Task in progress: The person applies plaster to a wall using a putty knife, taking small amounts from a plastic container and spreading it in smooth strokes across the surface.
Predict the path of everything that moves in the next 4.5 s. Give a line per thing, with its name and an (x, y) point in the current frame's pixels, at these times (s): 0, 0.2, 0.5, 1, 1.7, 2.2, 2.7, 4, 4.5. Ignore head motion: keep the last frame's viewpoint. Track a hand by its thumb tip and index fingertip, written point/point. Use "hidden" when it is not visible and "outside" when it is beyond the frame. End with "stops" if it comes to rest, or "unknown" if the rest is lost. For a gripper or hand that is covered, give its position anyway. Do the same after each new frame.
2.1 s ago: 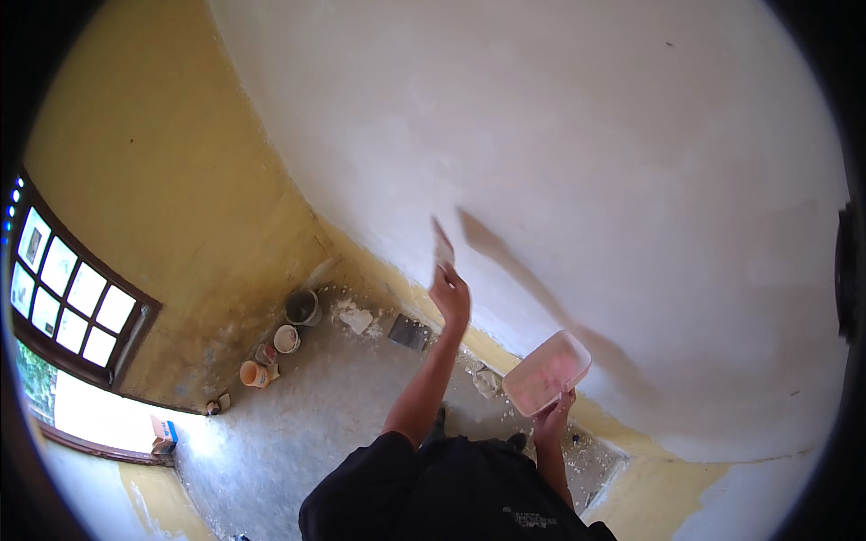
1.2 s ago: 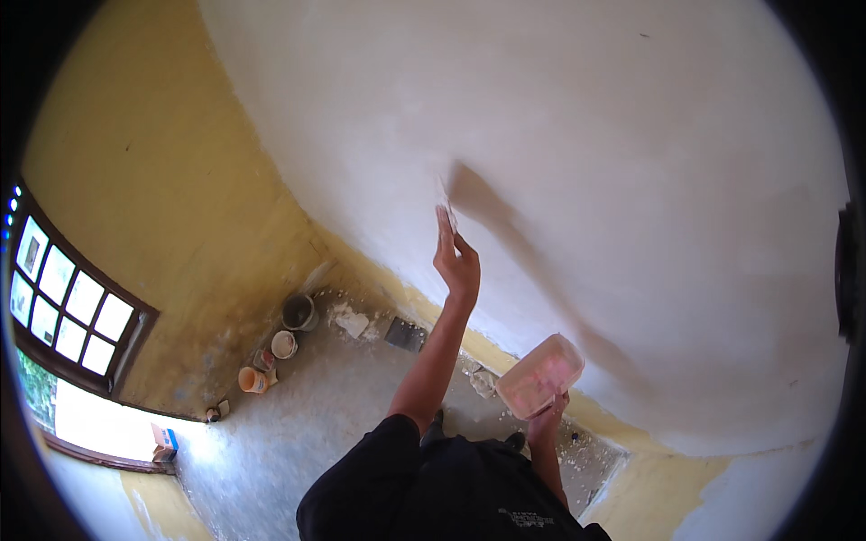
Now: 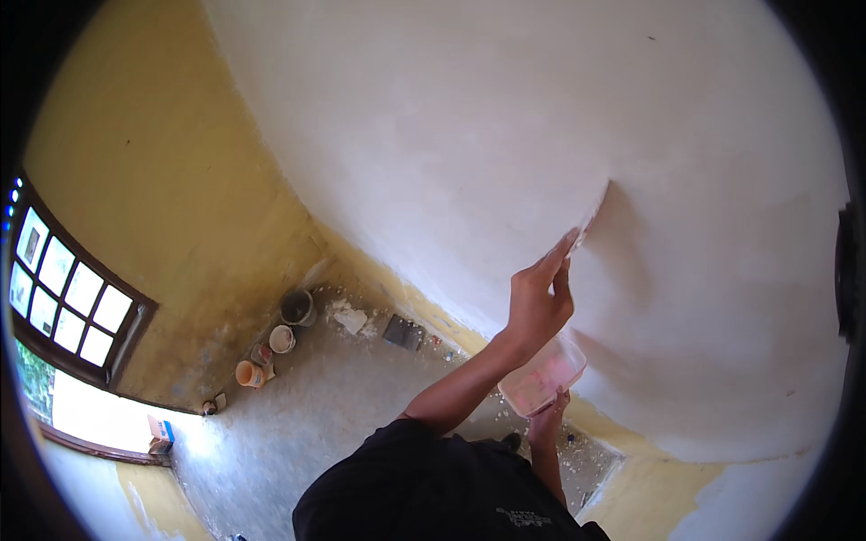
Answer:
red putty knife: (590, 219) (497, 230) (489, 206) (408, 217) (526, 310) (520, 369) (520, 369) (454, 223) (517, 273)
left hand: (558, 257)/(564, 222) (493, 261)/(494, 235) (492, 240)/(490, 214) (417, 231)/(421, 222) (514, 327)/(521, 315) (508, 378)/(512, 363) (514, 376)/(515, 364) (457, 247)/(454, 233) (510, 296)/(514, 266)

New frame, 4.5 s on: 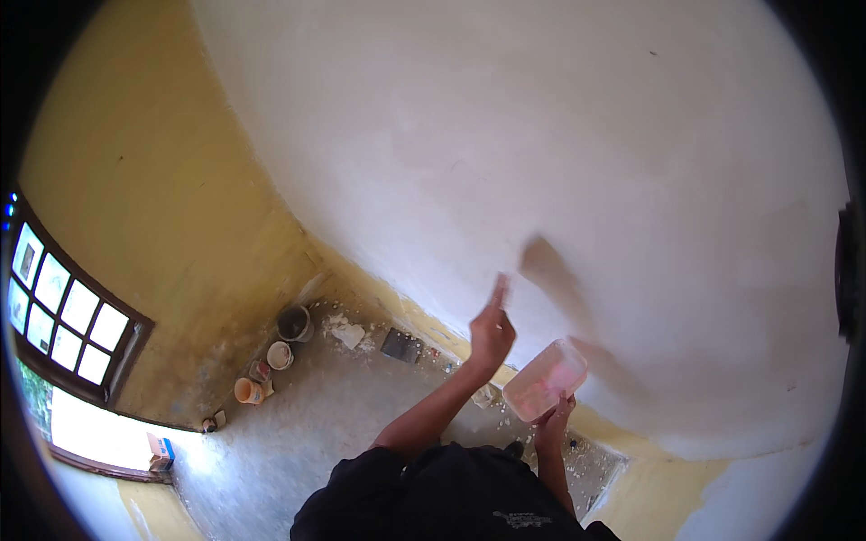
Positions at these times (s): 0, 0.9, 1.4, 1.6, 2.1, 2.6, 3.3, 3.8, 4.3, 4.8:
red putty knife: (506, 281) (520, 254) (518, 268) (417, 231) (535, 226) (462, 215) (438, 187) (509, 289) (511, 302) (396, 181)
pink plastic plaster container: (545, 380) (545, 380) (544, 383) (545, 381) (541, 385) (547, 390) (545, 389) (548, 386) (563, 389) (552, 384)
left hand: (500, 305)/(503, 275) (499, 292)/(509, 254) (503, 301)/(510, 268) (423, 248)/(422, 245) (525, 276)/(532, 235) (470, 247)/(465, 220) (447, 217)/(448, 200) (496, 319)/(500, 288) (500, 333)/(504, 308) (410, 204)/(414, 200)

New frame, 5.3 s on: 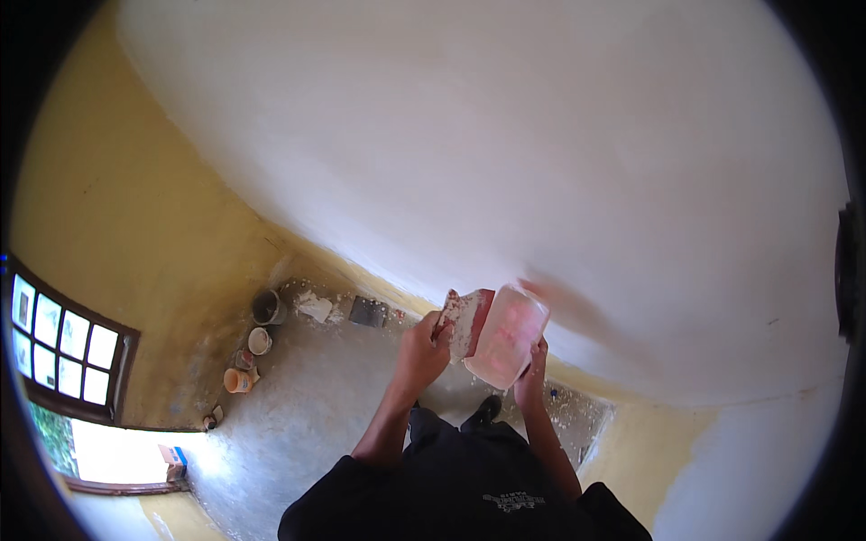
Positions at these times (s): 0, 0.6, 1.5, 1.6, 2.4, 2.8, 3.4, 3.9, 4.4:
red putty knife: (465, 322) (490, 324) (489, 330) (490, 330) (458, 307) (427, 289) (436, 194) (460, 231) (483, 179)
left hand: (451, 326)/(450, 322) (479, 337)/(481, 329) (474, 342)/(475, 343) (476, 341)/(476, 344) (439, 319)/(446, 315) (419, 305)/(420, 296) (434, 212)/(435, 193) (464, 247)/(459, 234) (488, 205)/(485, 187)
right hand: (535, 345)/(533, 331) (517, 350)/(533, 334) (511, 348)/(536, 332) (510, 348)/(537, 333) (525, 341)/(537, 330) (520, 337)/(529, 329) (528, 338)/(532, 334) stops

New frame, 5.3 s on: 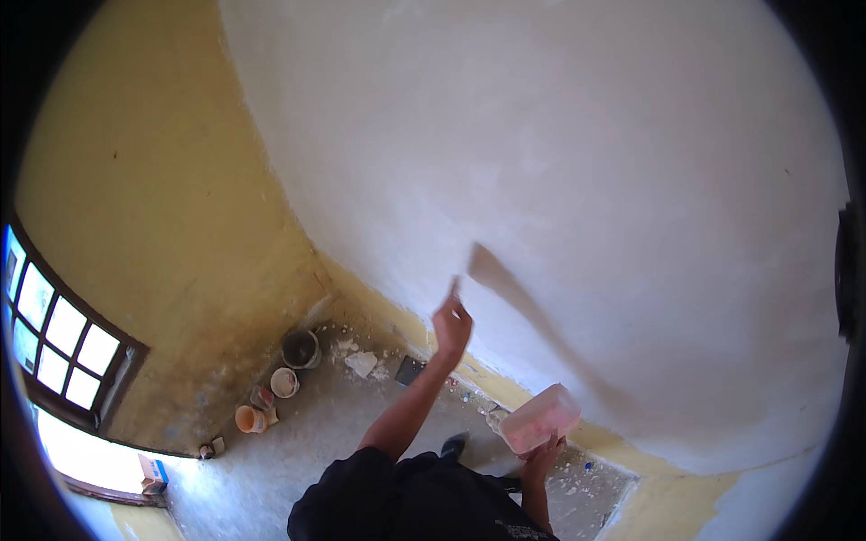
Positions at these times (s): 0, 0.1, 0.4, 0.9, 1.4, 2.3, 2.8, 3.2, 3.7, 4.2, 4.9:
red putty knife: (457, 275) (416, 247) (436, 180) (453, 194) (419, 247) (456, 245) (405, 251) (533, 257) (503, 328) (434, 196) (496, 303)
left hand: (458, 305)/(457, 283) (416, 266)/(417, 256) (443, 211)/(438, 186) (456, 233)/(449, 196) (422, 271)/(419, 252) (467, 274)/(461, 246) (407, 263)/(411, 254) (508, 289)/(513, 261) (488, 348)/(497, 326) (447, 219)/(451, 213) (492, 329)/(499, 305)

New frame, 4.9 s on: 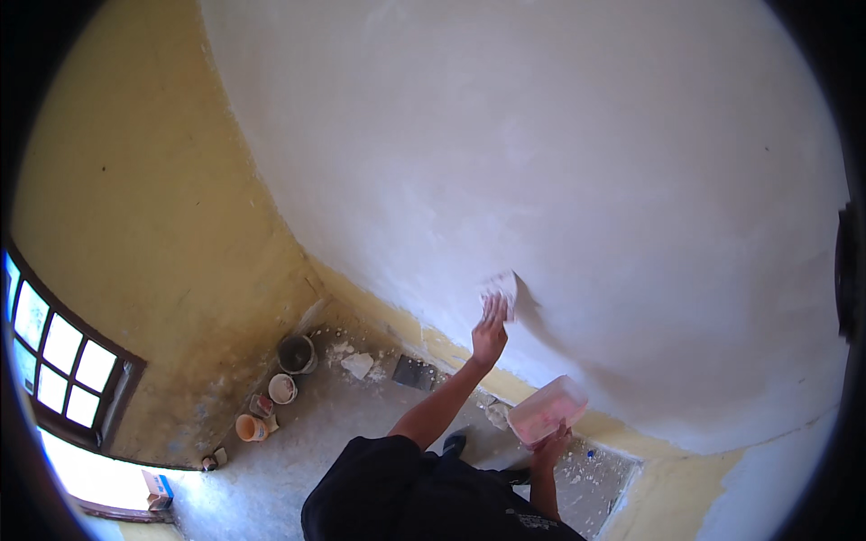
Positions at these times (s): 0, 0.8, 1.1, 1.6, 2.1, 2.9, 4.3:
red putty knife: (499, 295) (478, 318) (511, 393) (502, 396) (512, 411) (503, 402) (387, 275)
pink plastic plaster container: (548, 410) (536, 400) (522, 396) (518, 398) (510, 391) (530, 404) (534, 411)
left hand: (496, 320)/(503, 296) (456, 320)/(462, 320) (495, 394)/(492, 390) (482, 404)/(486, 390) (488, 419)/(489, 412) (488, 410)/(491, 413) (380, 294)/(384, 285)
right hand: (566, 421)/(565, 415) (560, 412)/(556, 395) (549, 413)/(537, 393) (543, 414)/(538, 393) (530, 416)/(543, 394) (541, 428)/(552, 402) (549, 430)/(555, 413)

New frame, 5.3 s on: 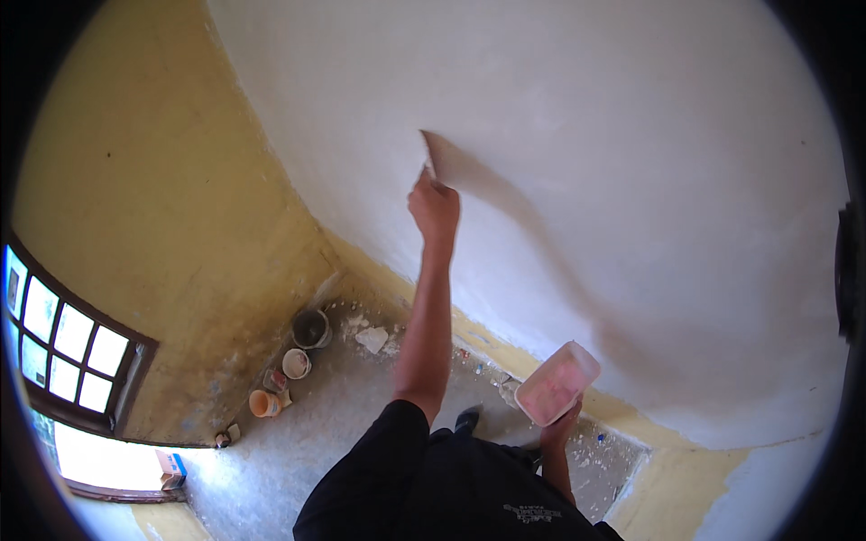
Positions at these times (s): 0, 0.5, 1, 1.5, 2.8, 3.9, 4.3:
red putty knife: (428, 156) (431, 174) (410, 210) (532, 204) (436, 179) (487, 255) (411, 203)
pink plastic plaster container: (558, 383) (558, 382) (556, 381) (562, 381) (569, 395) (571, 400) (565, 391)
left hand: (438, 186)/(436, 175) (448, 215)/(434, 189) (417, 223)/(421, 218) (507, 245)/(513, 214) (434, 193)/(443, 188) (477, 273)/(474, 249) (417, 215)/(420, 209)
right hand: (570, 399)/(572, 385) (576, 395)/(572, 381) (575, 400)/(576, 384) (579, 398)/(576, 385) (581, 409)/(583, 396) (588, 413)/(591, 401) (579, 407)/(585, 395)

